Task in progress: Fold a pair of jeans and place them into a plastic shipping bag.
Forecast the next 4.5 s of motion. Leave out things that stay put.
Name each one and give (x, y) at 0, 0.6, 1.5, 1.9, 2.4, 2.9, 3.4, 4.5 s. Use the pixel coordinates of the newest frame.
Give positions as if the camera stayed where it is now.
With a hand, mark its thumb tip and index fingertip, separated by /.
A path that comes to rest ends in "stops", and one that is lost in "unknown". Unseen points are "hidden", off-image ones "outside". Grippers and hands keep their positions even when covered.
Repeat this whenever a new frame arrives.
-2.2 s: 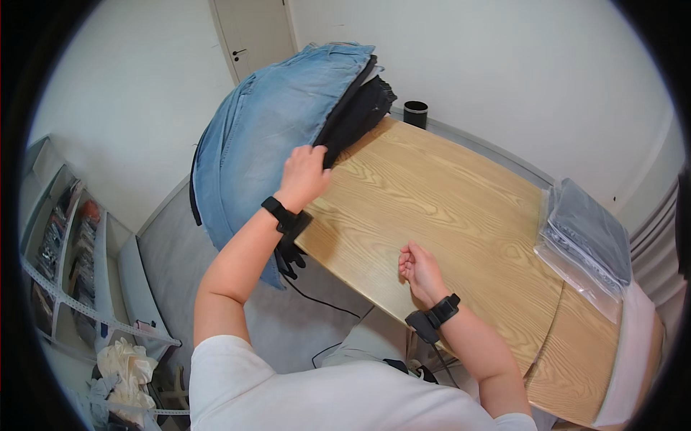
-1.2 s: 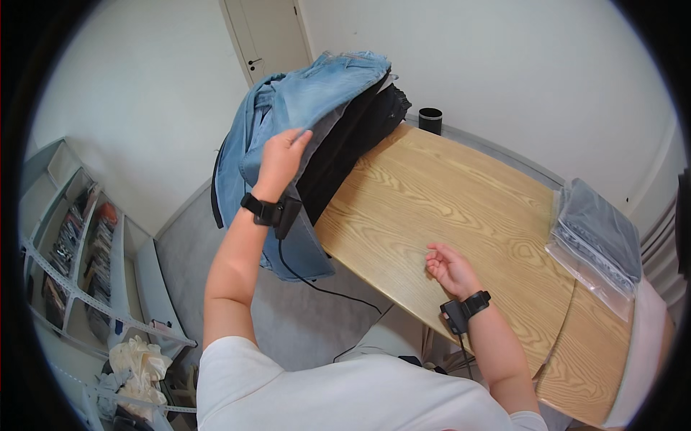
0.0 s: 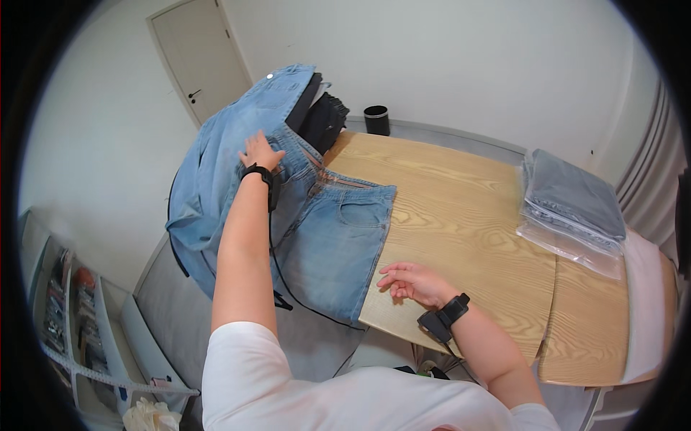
faded blue jeans with orange-striped waistband: (322, 226) (321, 234) (289, 369) (245, 361) (226, 311) (212, 288) (229, 347) (160, 302)
left hand: (282, 153)/(259, 130) (284, 151)/(263, 153) (142, 353)/(146, 345) (132, 339)/(137, 324) (187, 298)/(186, 292) (234, 300)/(216, 277) (209, 323)/(175, 273) (76, 241)/(72, 231)
right hand: (391, 272)/(384, 272) (392, 249)/(384, 252) (405, 282)/(384, 265) (366, 255)/(339, 248) (225, 266)/(228, 268) (222, 288)/(225, 295) (228, 301)/(237, 306) (241, 363)/(236, 343)

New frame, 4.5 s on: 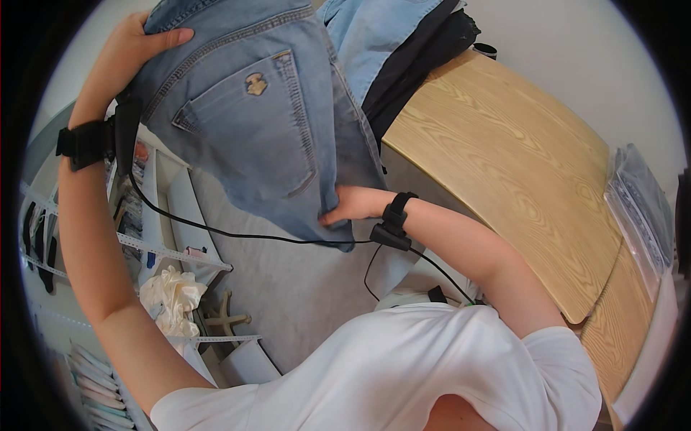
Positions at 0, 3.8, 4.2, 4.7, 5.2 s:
faded blue jeans with orange-striped waistband: (265, 124) (593, 182) (555, 246) (575, 258) (582, 262)
left hand: (188, 31)/(180, 30) (360, 43)/(346, 49) (390, 102)/(386, 95) (388, 96)/(389, 75) (475, 239)/(493, 206)

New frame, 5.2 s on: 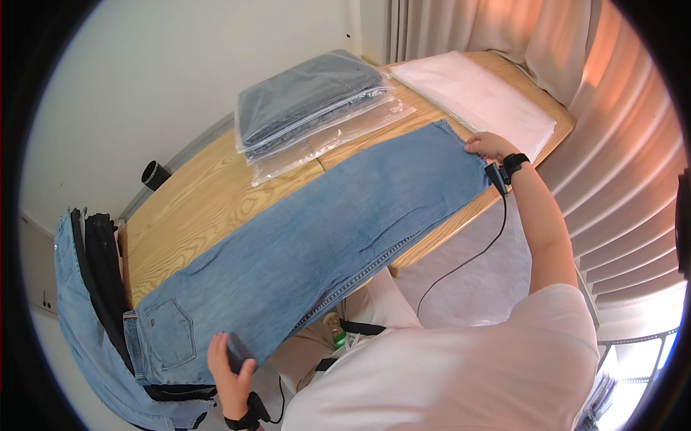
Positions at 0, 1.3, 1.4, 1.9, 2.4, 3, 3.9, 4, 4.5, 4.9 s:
faded blue jeans with orange-striped waistband: (308, 242) (300, 250) (289, 263) (264, 282) (263, 276) (279, 270) (275, 277) (277, 276) (261, 274) (264, 269)
left hand: (251, 363)/(224, 338) (269, 367)/(271, 350) (268, 372)/(269, 356) (271, 378)/(270, 357) (229, 332)/(206, 295) (232, 273)/(221, 248) (233, 365)/(231, 346) (233, 365)/(231, 346) (206, 363)/(201, 356) (200, 334)/(201, 342)
right hand: (464, 149)/(467, 148) (500, 127)/(510, 128) (485, 124)/(495, 118) (303, 341)/(269, 335) (305, 330)/(278, 335) (303, 332)/(278, 335) (324, 315)/(300, 309) (334, 309)/(308, 302) (370, 252)/(364, 246) (347, 239)/(360, 236)

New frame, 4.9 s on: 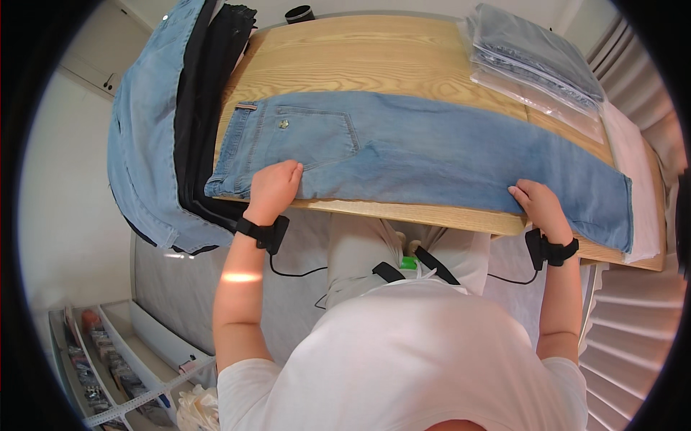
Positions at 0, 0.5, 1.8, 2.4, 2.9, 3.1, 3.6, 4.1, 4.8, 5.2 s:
faded blue jeans with orange-striped waistband: (421, 153) (394, 139) (391, 137) (387, 135) (435, 144) (454, 152) (454, 152) (497, 168) (454, 160) (447, 151)
left hand: (300, 166)/(291, 175) (296, 174)/(289, 178) (224, 170)/(235, 162) (284, 173)/(263, 151) (302, 166)/(266, 144) (299, 163)/(263, 142) (287, 163)/(256, 143) unknown
right hand: (513, 189)/(521, 195) (374, 164)/(392, 145) (380, 150)/(392, 134) (384, 148)/(394, 136) (381, 183)/(392, 150) (421, 194)/(430, 162) (606, 222)/(616, 224) (627, 228)/(624, 230) (627, 222)/(625, 215) (607, 130)/(594, 130)

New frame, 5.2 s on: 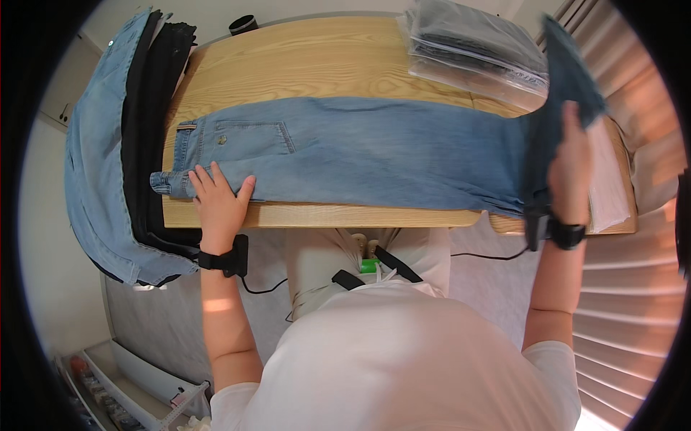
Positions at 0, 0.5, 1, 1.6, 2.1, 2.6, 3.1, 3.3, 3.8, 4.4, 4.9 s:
faded blue jeans with orange-striped waistband: (389, 151) (353, 147) (371, 149) (371, 149) (339, 150) (337, 145) (339, 145) (341, 146) (344, 140) (379, 138) (405, 126)
left hand: (251, 180)/(210, 164) (252, 179)/(212, 163) (247, 181)/(208, 164) (253, 179)/(212, 162) (256, 179)/(214, 164) (190, 170)/(189, 166) (185, 167)/(175, 192) (186, 154)/(187, 176) (188, 78)/(172, 71) (450, 153)/(455, 146) (381, 224)/(381, 190)
right hand: (564, 108)/(549, 109) (385, 195)/(371, 153) (430, 193)/(435, 154) (369, 217)/(363, 174) (360, 197)/(365, 158) (336, 205)/(328, 177) (333, 206)/(328, 178) (333, 204)/(329, 176) (338, 205)/(338, 172) (480, 114)/(459, 122) (483, 79)/(461, 71)

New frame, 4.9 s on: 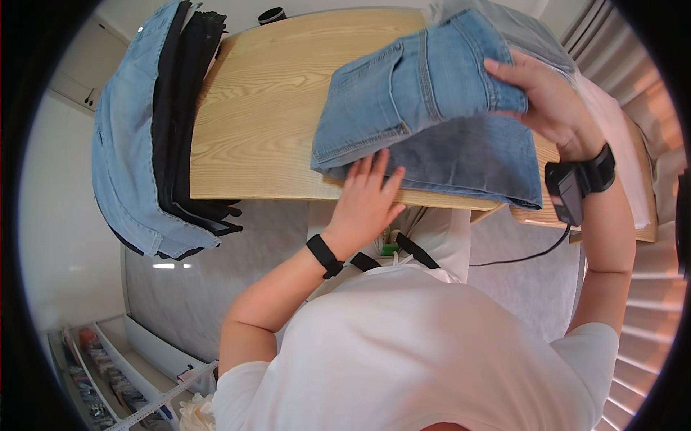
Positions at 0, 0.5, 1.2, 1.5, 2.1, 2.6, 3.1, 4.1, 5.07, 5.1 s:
faded blue jeans with orange-striped waistband: (421, 108) (449, 140) (393, 145) (393, 143) (376, 137) stops
clear plastic bag: (624, 145) (624, 145) (624, 145) (624, 145) (624, 145) (624, 145) (623, 146) (619, 142) (541, 140) (530, 142)
left hand: (398, 203)/(398, 169) (397, 208)/(389, 171) (344, 207)/(330, 180) (308, 213)/(309, 192) (336, 203)/(354, 165) (331, 204)/(346, 167) (333, 204)/(347, 167) unknown
right hand: (488, 59)/(470, 54) (541, 154)/(531, 147) (492, 140)/(484, 144) (490, 139)/(495, 117) (509, 149)/(509, 129) (606, 182)/(606, 179) (609, 175)/(612, 179) (601, 167)/(604, 175) (412, 143)/(421, 143) (382, 154)/(391, 154)

